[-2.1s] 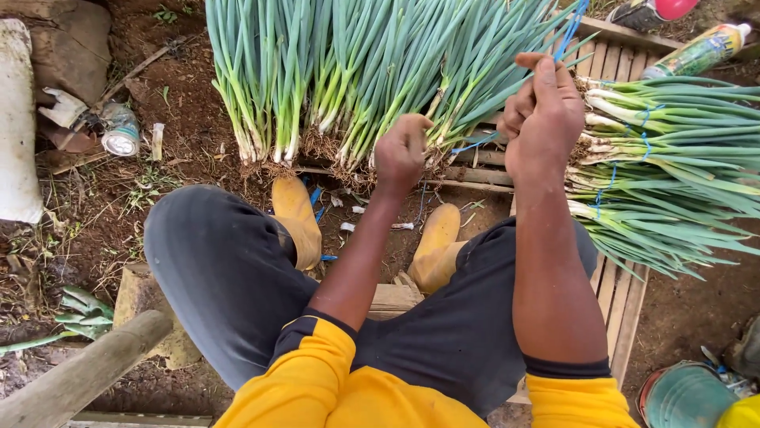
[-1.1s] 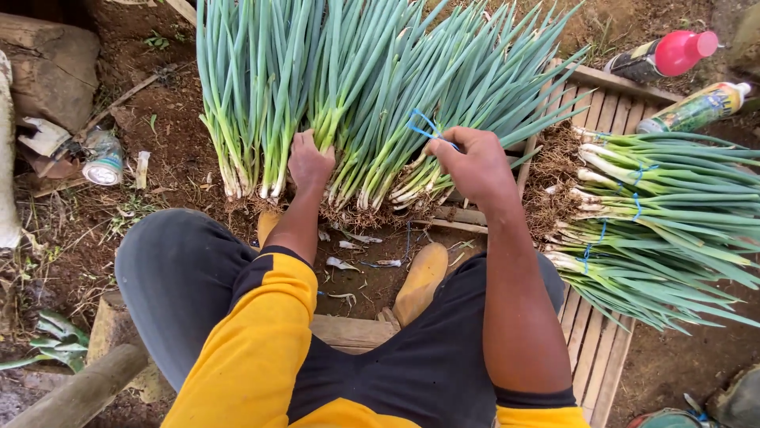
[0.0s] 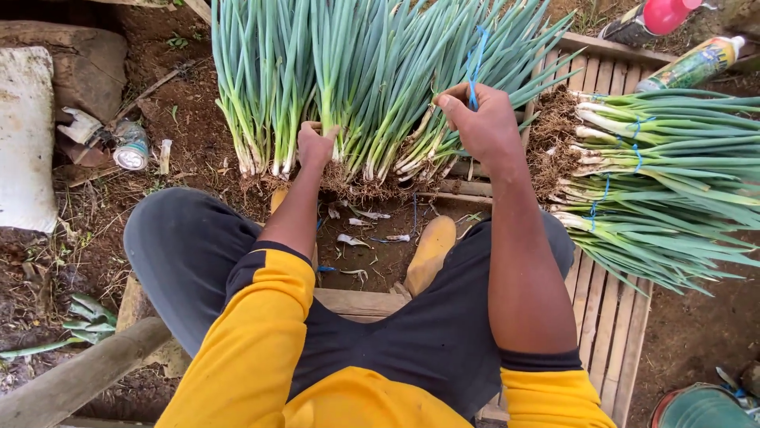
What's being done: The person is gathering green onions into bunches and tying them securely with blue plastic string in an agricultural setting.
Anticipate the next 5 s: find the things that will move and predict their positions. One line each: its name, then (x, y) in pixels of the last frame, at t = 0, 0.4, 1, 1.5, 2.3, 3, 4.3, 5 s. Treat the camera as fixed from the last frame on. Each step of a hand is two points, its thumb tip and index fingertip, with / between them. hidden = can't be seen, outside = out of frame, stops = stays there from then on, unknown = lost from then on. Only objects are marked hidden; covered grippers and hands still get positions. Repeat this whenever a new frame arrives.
bunch of green onions: (297, 86) (297, 86) (297, 85) (306, 78) (425, 45) outside outside outside
blue plastic string: (476, 71) (477, 69) (476, 46) (474, 54) (471, 59) (469, 64) (334, 79) (334, 79)
left hand: (341, 130)/(321, 129) (330, 153)/(312, 148) (303, 157)/(282, 139) (329, 135)/(309, 139) (419, 144)/(393, 105) (351, 73)/(356, 50) (236, 18)/outside outside
right hand: (447, 100)/(440, 101) (460, 98)/(451, 95) (458, 77)/(454, 82) (459, 78)/(452, 78) (391, 114)/(419, 109) (428, 98)/(429, 77) (460, 82)/(462, 85) (350, 124)/(350, 115)

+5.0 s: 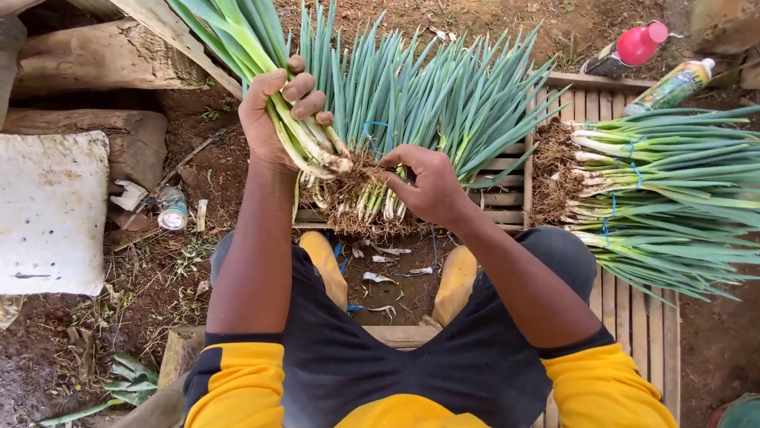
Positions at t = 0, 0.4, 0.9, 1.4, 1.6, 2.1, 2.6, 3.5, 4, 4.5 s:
bunch of green onions: (261, 69) (219, 57) (291, 81) (287, 89) (275, 85) (312, 76) (344, 95) (408, 73) (347, 55) (317, 60)
blue plastic string: (374, 133) (374, 133) (374, 133) (374, 133) (374, 133) (374, 133) (463, 208) (435, 149) (420, 117) (403, 105)
left hand: (288, 76)/(294, 69) (277, 60)/(271, 68) (349, 95)/(312, 82) (339, 94)/(326, 92) (315, 86)/(315, 91) (364, 103)/(337, 96) (378, 136)/(386, 140) (443, 148)/(397, 128) (392, 114)/(384, 112) (346, 104)/(343, 101)
right hand: (381, 174)/(380, 167) (412, 203)/(413, 210) (388, 190)/(402, 166) (403, 183)/(406, 176) (401, 207)/(397, 204) (432, 213)/(435, 168) (467, 174)/(457, 168) (433, 133)/(426, 95) (455, 123)/(442, 98) (470, 113)/(457, 111)

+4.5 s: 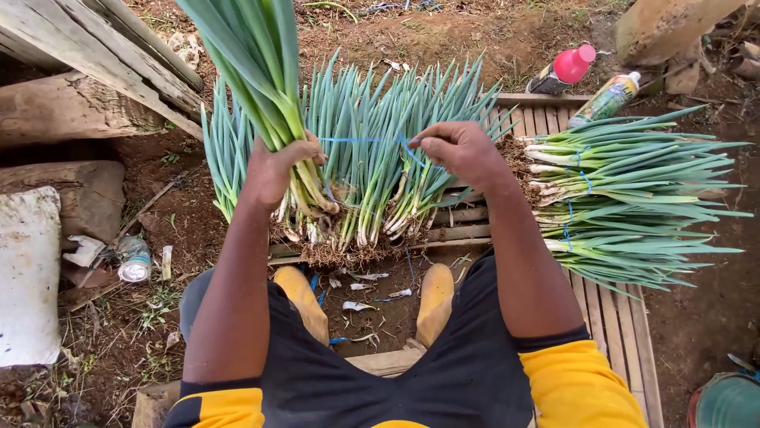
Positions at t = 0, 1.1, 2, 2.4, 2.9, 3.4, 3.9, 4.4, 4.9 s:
bunch of green onions: (275, 105) (280, 132) hidden hidden (295, 213) (288, 211) (303, 196) (325, 179) (329, 176)
blue plastic string: (362, 140) (333, 189) hidden hidden (323, 218) (311, 222) (335, 198) (370, 212) (387, 212)
blue plastic string: hidden hidden hidden hidden hidden (410, 255) (373, 187) (383, 194) (391, 171)
left hand: (308, 143)/(304, 140) (314, 165)/(333, 176) unknown
right hand: (427, 141)/(415, 140) (439, 140)/(430, 141) (390, 299)/(394, 298) (397, 312)/(404, 311) (396, 321)/(399, 319) (413, 269)/(415, 269) (381, 200)/(373, 209) (393, 192)/(369, 198) (397, 187)/(384, 194)

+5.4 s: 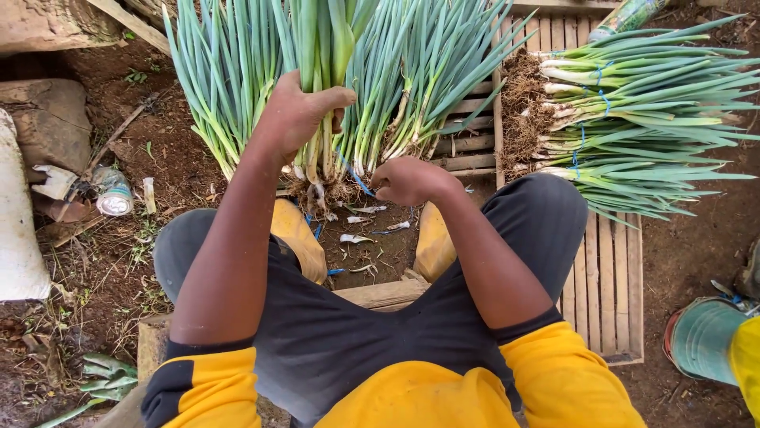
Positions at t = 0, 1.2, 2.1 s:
bunch of green onions: (323, 59) (259, 87) (258, 74)
blue plastic string: (360, 182) (401, 171) hidden
left hand: (354, 94)/(294, 71) (282, 128)/(254, 121) (280, 130)/(258, 125)
right hand: (376, 196)/(384, 196) (380, 191)/(389, 194) (376, 225)/(381, 229)

